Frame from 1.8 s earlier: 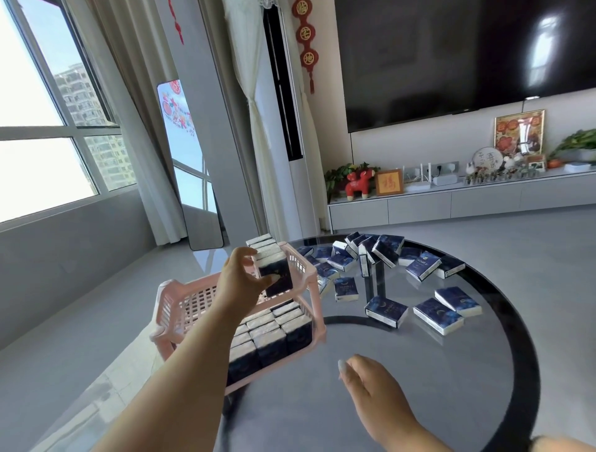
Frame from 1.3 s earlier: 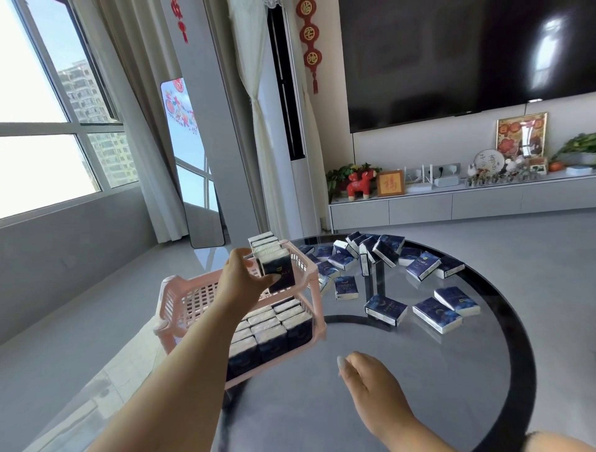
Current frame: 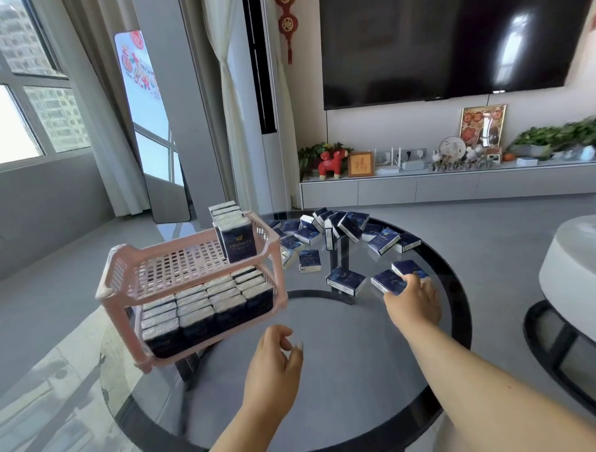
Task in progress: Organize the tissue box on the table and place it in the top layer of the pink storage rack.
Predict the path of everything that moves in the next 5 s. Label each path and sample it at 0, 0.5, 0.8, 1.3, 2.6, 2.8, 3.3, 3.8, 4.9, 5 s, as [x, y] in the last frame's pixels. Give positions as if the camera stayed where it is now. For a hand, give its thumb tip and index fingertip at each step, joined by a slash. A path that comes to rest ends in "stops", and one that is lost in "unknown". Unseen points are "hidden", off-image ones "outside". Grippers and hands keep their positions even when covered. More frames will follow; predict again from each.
blue tissue pack: [388, 282] [381, 284] [310, 340] [300, 340] [290, 329] [287, 332] [287, 336] [283, 326] [237, 230] [237, 231]
blue tissue pack: [346, 281] [346, 281] [346, 281] [344, 281] [306, 340] [302, 346] [296, 352] [290, 343] [241, 239] [241, 240]
left hand: [299, 342]/[293, 334] [297, 336]/[294, 333] [290, 324]/[290, 319] [288, 332]/[282, 315] [311, 347]/[297, 325] [310, 349]/[292, 331] [307, 359]/[287, 337] [299, 354]/[282, 328] [242, 245]/[225, 221] [243, 246]/[228, 221]
right hand: [391, 292]/[407, 279] [399, 288]/[401, 287] [328, 336]/[328, 319] [343, 290]/[357, 266] [315, 325]/[306, 311] [310, 330]/[303, 337] [308, 334]/[299, 353] [318, 331]/[302, 340] [317, 326]/[307, 344] [317, 326]/[307, 345]

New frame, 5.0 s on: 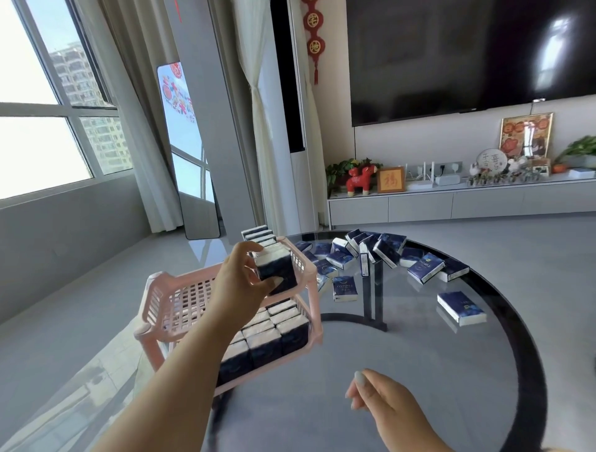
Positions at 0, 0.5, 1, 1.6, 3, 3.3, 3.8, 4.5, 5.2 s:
blue tissue pack: [272, 262] [275, 264] [263, 266] [259, 264] stops
blue tissue pack: [277, 271] [280, 274] [266, 276] [263, 277] stops
blue tissue pack: [345, 288] [345, 288] [345, 288] [345, 288] [345, 288] [345, 288] [345, 288] [377, 357] [362, 415]
blue tissue pack: [426, 267] [426, 267] [426, 267] [426, 267] [426, 267] [426, 267] [406, 286] [404, 340] [418, 378]
blue tissue pack: [326, 268] [326, 268] [326, 268] [326, 268] [326, 268] [334, 270] [346, 274] [360, 315] [355, 359]
blue tissue pack: [411, 256] [411, 256] [411, 256] [411, 256] [411, 256] [411, 256] [397, 267] [389, 307] [401, 343]
blue tissue pack: [453, 268] [453, 268] [453, 268] [453, 268] [453, 268] [445, 270] hidden hidden [428, 331]
left hand: [278, 278]/[263, 252] [275, 270]/[264, 248] [259, 279]/[251, 253] [258, 270]/[232, 245] [342, 269]/[323, 266] [327, 258]/[313, 258] [359, 265]/[348, 264] [380, 316]/[366, 304] [343, 237]/[335, 239]
right hand: [363, 375]/[349, 393] [362, 373]/[348, 391] [365, 375]/[353, 396] [367, 374]/[354, 396] [448, 251]/[461, 258] [419, 239]/[422, 245] [395, 261]/[392, 259] [394, 309]/[388, 300] [411, 236]/[406, 238]

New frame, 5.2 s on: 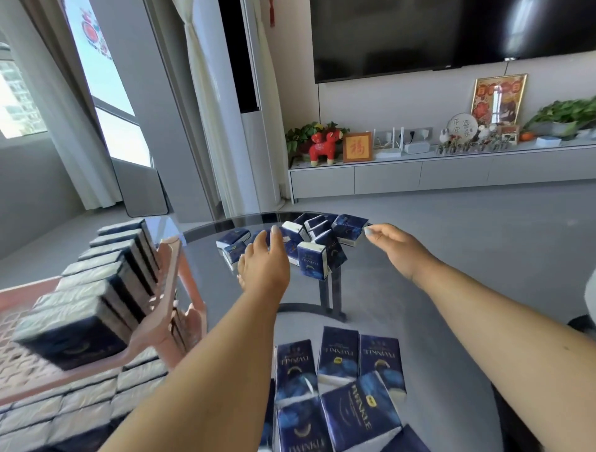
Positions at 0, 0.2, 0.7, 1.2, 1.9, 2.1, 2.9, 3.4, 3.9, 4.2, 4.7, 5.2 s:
blue tissue pack: [407, 442] [407, 442] [407, 442] [407, 442] [407, 442] [407, 442] outside outside stops
blue tissue pack: [303, 429] [303, 429] [303, 429] [303, 429] [303, 429] [303, 429] [303, 429] [303, 429] [304, 419] [305, 413] [240, 445] [225, 414]
blue tissue pack: [292, 252] [292, 252] [292, 252] [292, 252] [303, 303] [308, 324] [323, 373] [319, 395] stops
blue tissue pack: [313, 260] [313, 260] [313, 260] [313, 260] [345, 296] [356, 328] [391, 381] [391, 392] [391, 406] stops
bunch of blue tissue packs: [319, 231] [319, 231] [319, 231] [314, 234] [321, 264] [327, 281] [345, 323] [307, 344] [322, 344] stops
left hand: [274, 231]/[268, 230] [261, 224]/[257, 221] [244, 221]/[235, 223] [259, 216]/[247, 231] [297, 239]/[295, 243] [301, 252]/[297, 254] [297, 298]/[291, 301] [223, 380]/[228, 349] outside outside outside outside
right hand: [366, 229]/[362, 229] [356, 210]/[355, 215] [339, 198]/[343, 207] [321, 200]/[316, 216] [319, 224]/[316, 242] [328, 228]/[316, 254] [370, 257]/[348, 273] [281, 280]/[289, 300] outside outside outside outside

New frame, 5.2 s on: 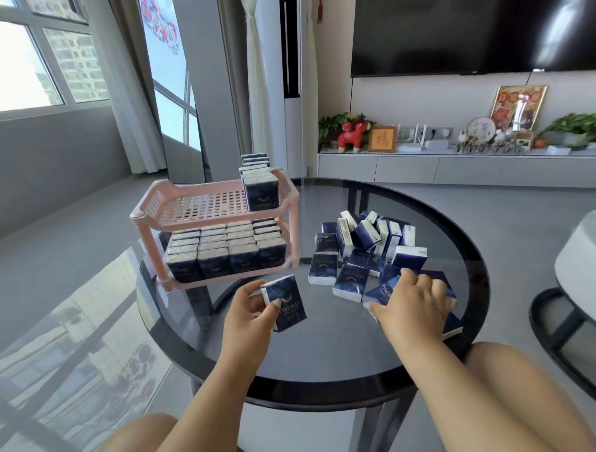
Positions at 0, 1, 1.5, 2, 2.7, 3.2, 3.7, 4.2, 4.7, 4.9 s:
blue tissue pack: [284, 302] [282, 290] [267, 286] [260, 284] [273, 286] [277, 286] [194, 192] [210, 161] [227, 163] [228, 163]
blue tissue pack: [382, 297] [292, 314] [278, 300] [272, 298] [282, 298] [281, 296] [199, 204] [214, 169] [228, 169] [228, 169]
blue tissue pack: [351, 281] [344, 280] [339, 279] [319, 298] [297, 314] [286, 310] [210, 221] [219, 181] [229, 184] [230, 183]
blue tissue pack: [323, 268] [323, 268] [317, 267] [309, 273] stops
left hand: [278, 299]/[269, 283] [291, 316]/[278, 288] [279, 305]/[264, 284] [269, 303]/[255, 282] [269, 324]/[270, 281] [299, 327]/[278, 287] [225, 240]/[199, 198] [223, 192]/[209, 169] [236, 195]/[230, 175] [237, 195]/[234, 179]
right hand: [369, 297]/[406, 274] [314, 305]/[309, 281] [321, 301]/[322, 287] [315, 306]/[327, 293] [293, 309]/[298, 277] [289, 315]/[280, 286] [277, 290]/[276, 301] [274, 293]/[278, 300] stops

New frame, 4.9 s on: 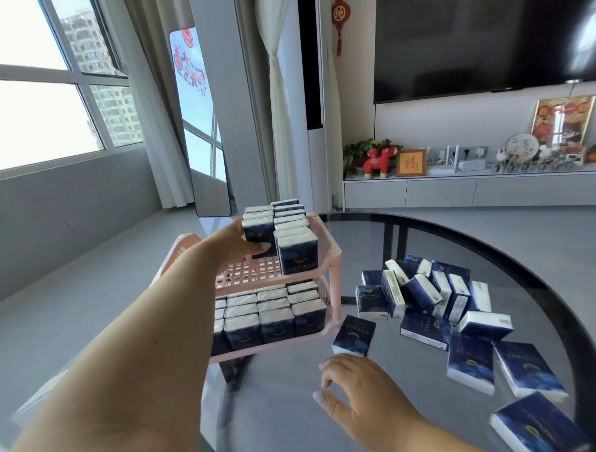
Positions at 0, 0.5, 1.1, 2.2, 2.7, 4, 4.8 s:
blue tissue pack: [354, 336] [354, 336] [354, 331] [313, 368] [308, 364] [323, 360] [211, 233]
blue tissue pack: [426, 329] [426, 329] [426, 329] [434, 327] [397, 331] [340, 384] [229, 254]
left hand: [268, 248]/[264, 229] [252, 254]/[228, 209] [264, 330]/[268, 312] [322, 388]/[312, 374] [305, 370]/[304, 361] [341, 404]/[326, 366] [228, 265]/[199, 244]
right hand: [319, 394]/[320, 382] [317, 393]/[326, 386] [332, 365]/[337, 343] [385, 347]/[404, 326] [391, 339]/[420, 323] [347, 378]/[338, 365] [349, 364]/[359, 388]

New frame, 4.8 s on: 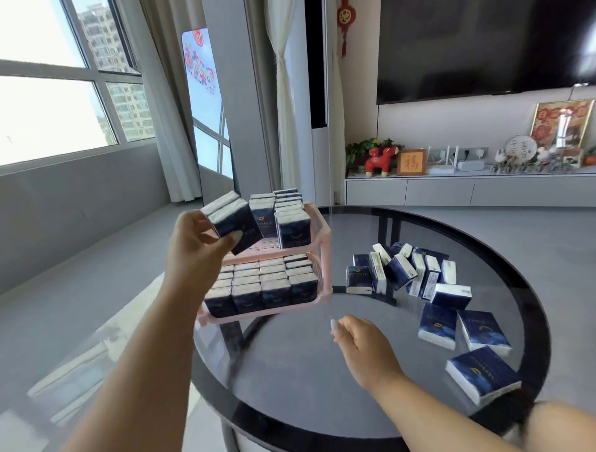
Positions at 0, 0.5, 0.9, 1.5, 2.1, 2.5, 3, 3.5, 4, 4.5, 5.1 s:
blue tissue pack: [223, 211] [256, 219] [261, 217] stops
blue tissue pack: [438, 325] [438, 325] [438, 325] [438, 325] [438, 325] [438, 325] [438, 325] [438, 325] [438, 325] [406, 325] [373, 324]
blue tissue pack: [237, 226] [259, 232] stops
blue tissue pack: [451, 296] [451, 296] [451, 296] [451, 296] [451, 296] [451, 296] [446, 289] [428, 289] [328, 340] [320, 333] [292, 331]
left hand: [236, 235]/[214, 217] [258, 240]/[242, 223] [263, 238]/[249, 226] [261, 235]/[236, 214] [276, 250]/[264, 235] [324, 334]/[316, 319] [323, 345]/[315, 332] [319, 342]/[315, 334] [314, 332]/[313, 323] [307, 331]/[303, 313] [284, 326]/[278, 309]
right hand: [333, 320]/[341, 342] [335, 322]/[342, 341] [329, 323]/[347, 345] [331, 322]/[345, 346] [336, 320]/[346, 341] [431, 289]/[468, 278] [434, 285]/[470, 284] [431, 286]/[446, 282] [354, 358]/[338, 335] [391, 315]/[406, 309] [359, 330]/[361, 317]

